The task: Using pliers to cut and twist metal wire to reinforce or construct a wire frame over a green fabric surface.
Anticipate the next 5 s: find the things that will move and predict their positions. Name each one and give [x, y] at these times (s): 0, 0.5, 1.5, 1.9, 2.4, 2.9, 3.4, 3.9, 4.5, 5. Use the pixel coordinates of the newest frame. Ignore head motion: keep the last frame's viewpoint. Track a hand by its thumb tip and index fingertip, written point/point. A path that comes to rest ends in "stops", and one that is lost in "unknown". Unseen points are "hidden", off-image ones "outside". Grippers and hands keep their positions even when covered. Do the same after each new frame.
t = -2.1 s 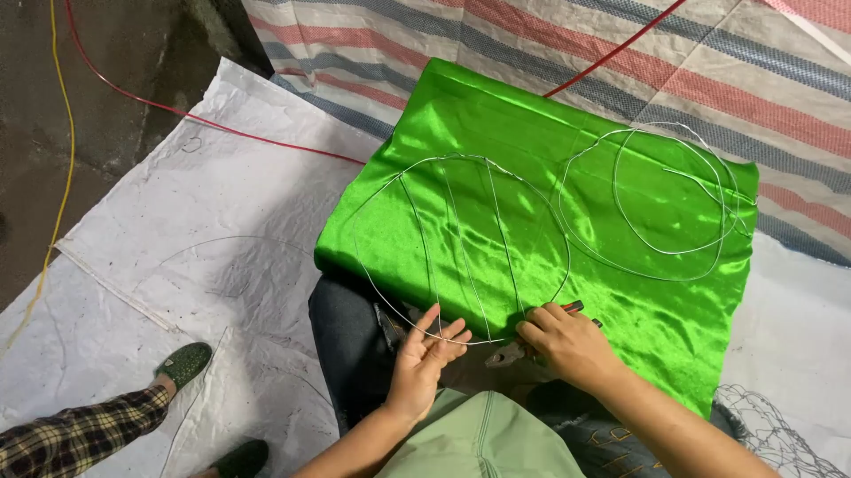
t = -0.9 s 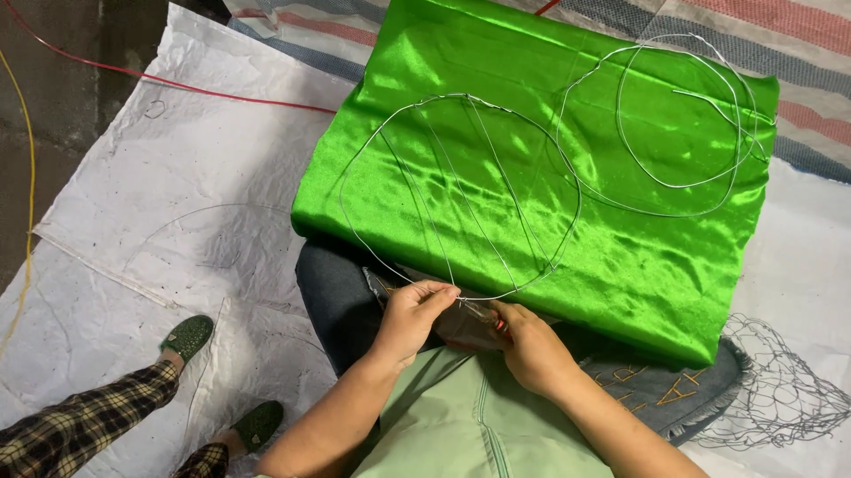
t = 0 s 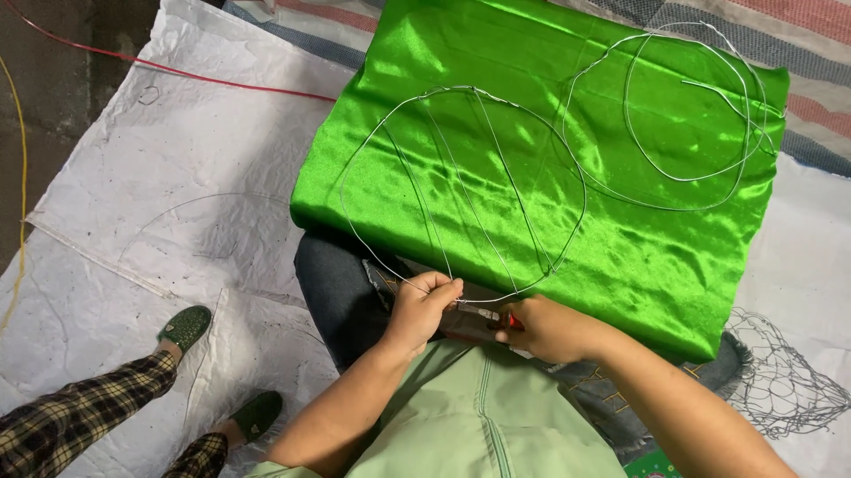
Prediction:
round wire frame with crossbars: [463, 195] [474, 203] [434, 193] [454, 200] [458, 205] [443, 231] [440, 174] [452, 179] [457, 187] [467, 240]
red and black pliers: [512, 321] [515, 346] [566, 314] [486, 233] [434, 238] [417, 230] [654, 189] [629, 228] [609, 197] [596, 149]
left hand: [463, 283]/[461, 292] [461, 295]/[464, 303] [438, 290]/[444, 289] [442, 321]/[448, 313] [456, 331]/[455, 325] [370, 150]/[357, 132] [381, 76]/[382, 69] [475, 115]/[444, 68] [426, 88]/[427, 71] [458, 137]/[472, 138]
right hand: [500, 335]/[515, 342] [518, 356]/[516, 372] [554, 330]/[519, 313] [465, 259]/[442, 228] [422, 256]/[413, 224] [414, 253]/[407, 223] [635, 179]/[630, 164] [612, 221]/[607, 209] [582, 195]/[580, 190] [603, 147]/[566, 81]

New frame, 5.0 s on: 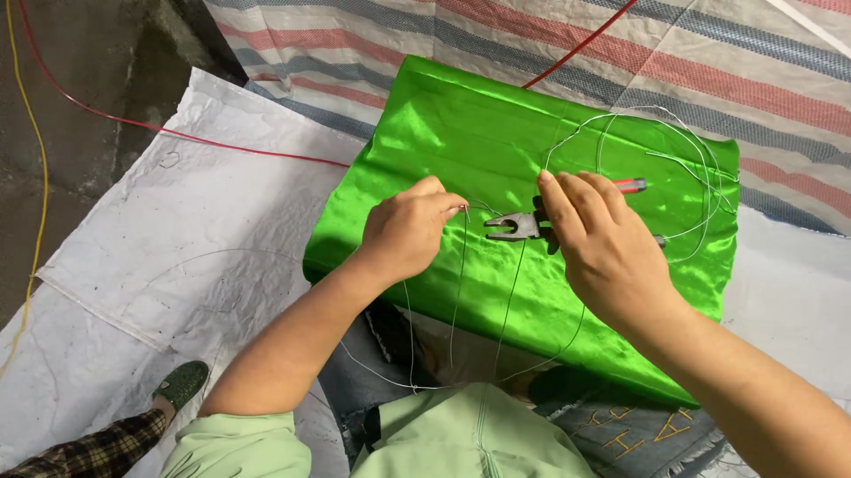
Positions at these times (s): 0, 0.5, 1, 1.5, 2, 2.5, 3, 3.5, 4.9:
round wire frame with crossbars: [459, 297] [470, 308] [474, 309] [476, 313] [484, 320] [483, 321] [484, 322] [486, 332] [506, 367]
red and black pliers: [565, 222] [566, 219] [564, 220] [558, 222] [559, 238] [560, 243] [554, 271] [580, 232] [578, 262]
left hand: [450, 208]/[462, 209] [465, 220]/[479, 222] [470, 224]/[484, 226] [474, 235]/[491, 234] [502, 273]/[493, 259] [501, 279]/[493, 263] [508, 292]/[493, 276] [503, 304]/[493, 306] [518, 358]/[503, 353]
right hand: [572, 220]/[537, 169] [573, 201]/[524, 169] [566, 201]/[522, 171] [555, 187]/[546, 177] [548, 211]/[555, 204] [545, 258]/[545, 250] [544, 288]/[562, 306] [567, 244]/[566, 228] [549, 234]/[538, 234]

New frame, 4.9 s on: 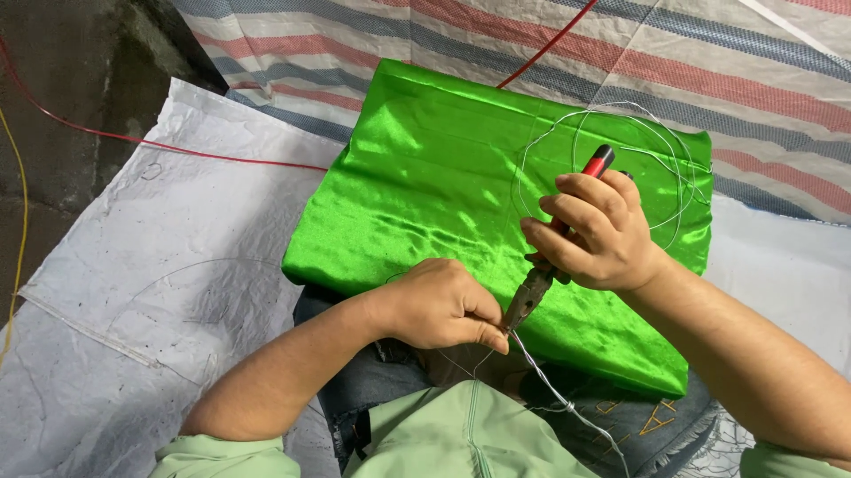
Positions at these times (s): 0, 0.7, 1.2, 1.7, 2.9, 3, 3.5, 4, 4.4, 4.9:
round wire frame with crossbars: [495, 356] [494, 350] [489, 349] [466, 358] [431, 397] [437, 397] [426, 381] [439, 331] [423, 325] [443, 318]
red and black pliers: [560, 250] [530, 303] [558, 264] [556, 308] [550, 396] [548, 392] [544, 386] [594, 315] [491, 303] [552, 217]
left hand: [506, 346]/[492, 342] [502, 331]/[505, 331] [497, 330]/[485, 334] [477, 336]/[453, 349] [467, 397]/[432, 405] [469, 395]/[432, 403] [456, 385]/[434, 389] [402, 290]/[407, 262] [385, 256]/[392, 243] [413, 258]/[419, 237]
right hand: [531, 223]/[521, 224] [527, 294]/[511, 287] [536, 242]/[529, 225] [574, 309]/[560, 296] [557, 430]/[564, 438] [555, 425]/[559, 436] [551, 405]/[542, 438] [588, 324]/[579, 260] [507, 320]/[484, 291] [571, 220]/[563, 192]

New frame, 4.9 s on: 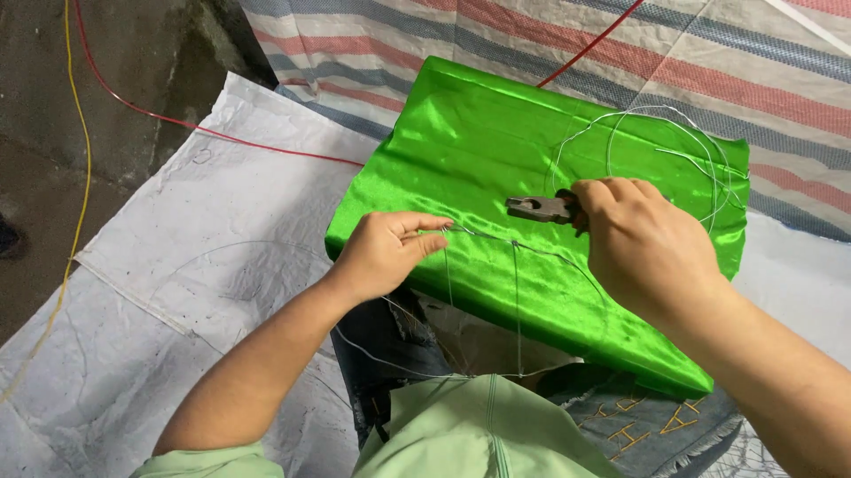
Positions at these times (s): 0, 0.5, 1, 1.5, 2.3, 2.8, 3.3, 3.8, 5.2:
round wire frame with crossbars: [465, 303] [489, 323] [487, 315] [467, 320] [461, 336] [435, 280] [414, 241] [433, 236] [456, 255]
red and black pliers: [574, 210] [544, 219] [528, 241] [530, 285] [543, 328] [640, 199] [637, 296] [574, 290] [580, 288]
left hand: [440, 244]/[446, 225] [455, 278]/[450, 278] [457, 274]/[462, 273] [467, 289]/[466, 292] [466, 315]/[457, 326] [367, 206]/[374, 200] [378, 210]/[355, 169] [484, 261]/[489, 265] [514, 261]/[533, 244]
right hand: [593, 212]/[586, 187] [535, 217]/[528, 175] [532, 228]/[530, 218] [532, 293]/[530, 288] [551, 361]/[556, 356] [629, 221]/[615, 200] [625, 294]/[603, 285] [541, 300]/[545, 298] [561, 281]/[562, 270]

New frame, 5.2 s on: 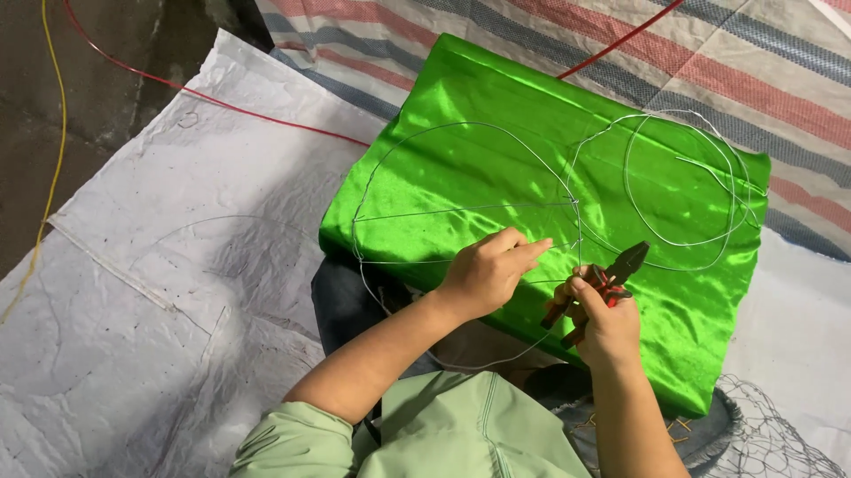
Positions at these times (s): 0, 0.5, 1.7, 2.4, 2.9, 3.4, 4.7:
round wire frame with crossbars: [467, 244] [485, 257] [483, 255] [470, 262] [480, 260] [447, 231] [474, 203]
red and black pliers: [597, 291] [614, 284] [640, 283] [654, 291] stops
left hand: [530, 257]/[552, 241] [397, 309]/[406, 301] [482, 250]/[491, 249] [473, 255]/[476, 257] [434, 256]/[440, 257] [394, 246]/[398, 241] [422, 258]/[422, 244]
right hand: [575, 280]/[577, 267] [596, 264]/[596, 262] [623, 297]/[649, 267] [506, 266]/[505, 264] [527, 266]/[519, 267] [622, 231]/[634, 211] [667, 303]/[665, 325]

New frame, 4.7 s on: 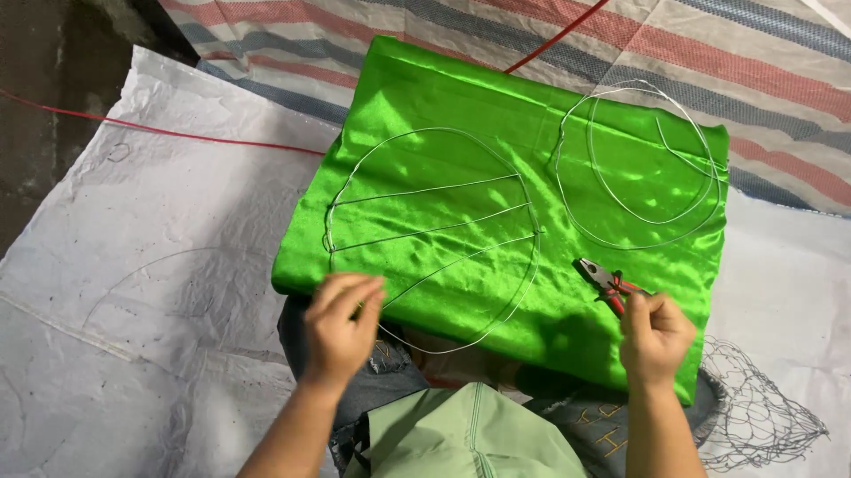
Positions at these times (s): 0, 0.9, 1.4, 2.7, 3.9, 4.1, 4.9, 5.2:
round wire frame with crossbars: [433, 238] [433, 238] [433, 222] [445, 205] [457, 301] [462, 298] [482, 306] [444, 294]
left hand: [383, 292]/[380, 280] [342, 322]/[353, 319] [389, 296]/[390, 295] [372, 304]/[378, 301] [514, 262]/[529, 241] [523, 267]/[533, 258] [522, 239]/[524, 238] [426, 197]/[427, 188]
right hand: [637, 299]/[638, 322] [463, 336]/[447, 308] [397, 323]/[400, 316] [556, 224]/[557, 214] [539, 279]/[519, 256] [544, 281]/[517, 260] [565, 269]/[571, 234] [589, 307]/[613, 270]

